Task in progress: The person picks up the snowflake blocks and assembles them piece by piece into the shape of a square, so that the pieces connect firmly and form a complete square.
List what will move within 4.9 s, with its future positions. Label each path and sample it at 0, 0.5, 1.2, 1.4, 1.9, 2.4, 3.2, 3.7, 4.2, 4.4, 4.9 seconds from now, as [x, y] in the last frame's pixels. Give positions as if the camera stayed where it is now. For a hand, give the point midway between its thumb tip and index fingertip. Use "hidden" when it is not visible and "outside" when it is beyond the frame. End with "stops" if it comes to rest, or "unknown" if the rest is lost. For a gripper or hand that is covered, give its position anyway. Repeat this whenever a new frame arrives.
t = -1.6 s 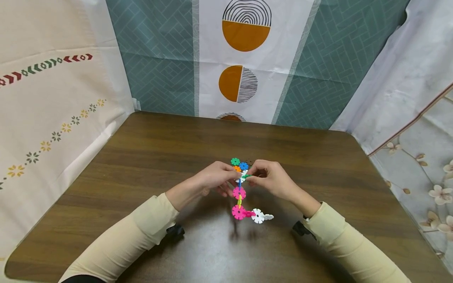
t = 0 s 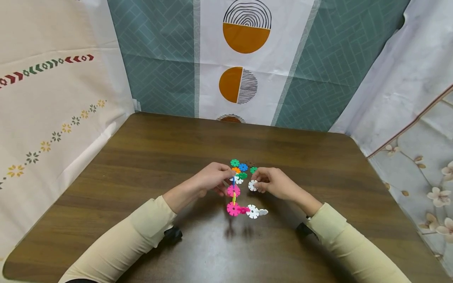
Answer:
multicolored snowflake block chain: [234, 196] [235, 195] [235, 198] [236, 199] [234, 205] [217, 196] [220, 200] [221, 200] [223, 200] stops
white snowflake block: [253, 186] [253, 177] [253, 181] [253, 182] [249, 184] [233, 173] [236, 177] stops
white snowflake block: hidden hidden hidden hidden hidden [239, 181] [249, 190] [251, 185] [249, 178] stops
left hand: [233, 179] [235, 178] [237, 181] [238, 182] [244, 184] [231, 174] [234, 178] stops
right hand: [252, 186] [251, 175] [249, 179] [249, 180] [244, 180] [241, 181] [246, 191] [249, 184] [246, 180] stops

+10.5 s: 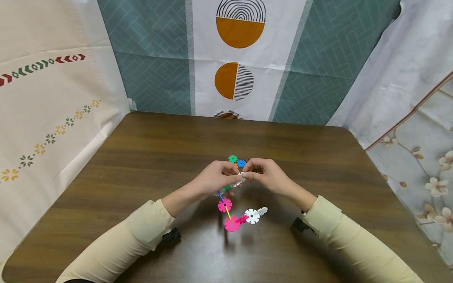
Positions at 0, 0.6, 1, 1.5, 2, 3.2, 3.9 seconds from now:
multicolored snowflake block chain: [225, 206] [218, 204] [219, 208] [218, 209] [219, 210] [233, 220] [234, 223]
white snowflake block: [236, 182] [228, 182] [232, 185] [233, 187] [233, 188] [235, 192] [228, 195]
white snowflake block: [241, 177] [235, 177] [238, 180] [239, 181] [240, 182] [242, 185] [232, 186]
green snowflake block: hidden [254, 174] [257, 177] [251, 178] [250, 181] [248, 182] [237, 181]
right hand: [242, 175] [254, 177] [253, 180] [248, 176] [246, 178] [242, 179] [232, 172]

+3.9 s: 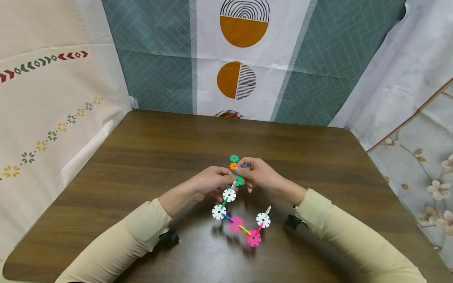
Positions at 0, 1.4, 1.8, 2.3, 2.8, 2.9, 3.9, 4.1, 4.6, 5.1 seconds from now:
multicolored snowflake block chain: [236, 222] [233, 221] [234, 220] [238, 217] [241, 218] [242, 218] [246, 217] [240, 212] [237, 214] [240, 217]
white snowflake block: [234, 186] [232, 184] [232, 184] [233, 181] [235, 181] [235, 182] [236, 181] [229, 178] stops
green snowflake block: [239, 181] [237, 178] [237, 178] [238, 176] [238, 176] [238, 177] [239, 177] [233, 175] [230, 174] [233, 176]
brown snowflake block: hidden [262, 176] [258, 184] [248, 179] [246, 179] [245, 180] [245, 178] [240, 176] stops
blue snowflake block: [244, 165] [244, 165] [244, 165] [244, 165] [244, 165] [244, 165] [244, 165] [244, 165] [247, 171] [253, 177]
left hand: [234, 183] [233, 181] [233, 180] [233, 178] [234, 179] [235, 179] [234, 179] [229, 176] [225, 176] [228, 178]
right hand: [234, 172] [257, 179] [256, 181] [249, 180] [247, 182] [246, 182] [245, 179] [249, 164] [247, 175] [251, 178]

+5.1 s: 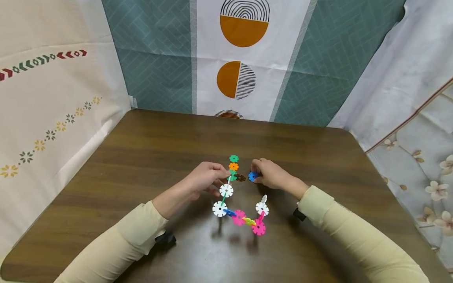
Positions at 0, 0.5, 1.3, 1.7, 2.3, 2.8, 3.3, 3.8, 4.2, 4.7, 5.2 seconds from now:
multicolored snowflake block chain: [239, 217] [241, 213] [240, 217] [241, 216] [242, 218] [248, 221] [245, 222] [234, 225] [236, 225] [235, 225] [237, 221]
white snowflake block: [226, 190] [227, 187] [228, 190] [228, 190] [228, 191] [231, 199] [223, 205] [212, 205] [215, 204] [215, 204] [216, 200]
white snowflake block: [229, 181] [230, 178] [231, 181] [231, 180] [231, 181] [231, 188] [221, 194] [212, 194] [214, 193] stops
green snowflake block: [233, 176] [233, 173] [235, 175] [234, 175] [234, 176] [231, 181] [222, 187] [213, 188] [216, 187] stops
blue snowflake block: [253, 177] [254, 175] [252, 180] [251, 179] [249, 180] [248, 180] [237, 183] [229, 183] [232, 182] stops
orange snowflake block: [234, 167] [234, 167] [234, 167] [234, 167] [234, 167] [234, 167] [234, 167] [232, 166] [242, 177] [245, 182] [248, 175]
left hand: [228, 178] [229, 175] [230, 177] [230, 177] [230, 178] [232, 177] [238, 183] [230, 184] [232, 184] stops
right hand: [251, 178] [252, 174] [248, 178] [248, 178] [246, 178] [243, 177] [235, 173] [239, 171] [241, 179] [244, 181] [247, 177]

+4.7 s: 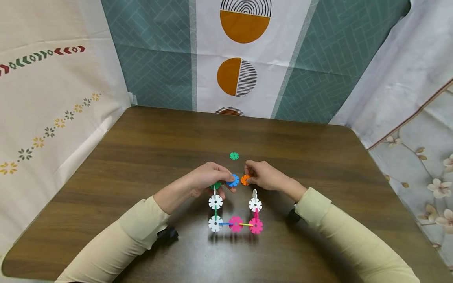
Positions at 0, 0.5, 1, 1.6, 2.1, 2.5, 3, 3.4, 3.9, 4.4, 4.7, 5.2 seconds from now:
blue snowflake block: [234, 180] [233, 177] [233, 178] [233, 181] [235, 182] [233, 183] [233, 184] [234, 185] [228, 181] [223, 182] [225, 183] [231, 183]
orange snowflake block: [246, 180] [249, 174] [243, 178] [243, 177] [244, 179] [243, 181] [241, 182] [241, 180] [236, 176] [232, 177] [234, 178] [239, 178]
green snowflake block: [234, 156] [234, 156] [234, 156] [234, 156] [234, 156] [234, 156] [234, 156] [234, 156] [234, 156] [233, 156] [240, 163] [249, 169]
right hand: [245, 179] [247, 175] [241, 180] [241, 183] [243, 183] [241, 185] [240, 187] [240, 183] [239, 169] [239, 162] [245, 168] [248, 172]

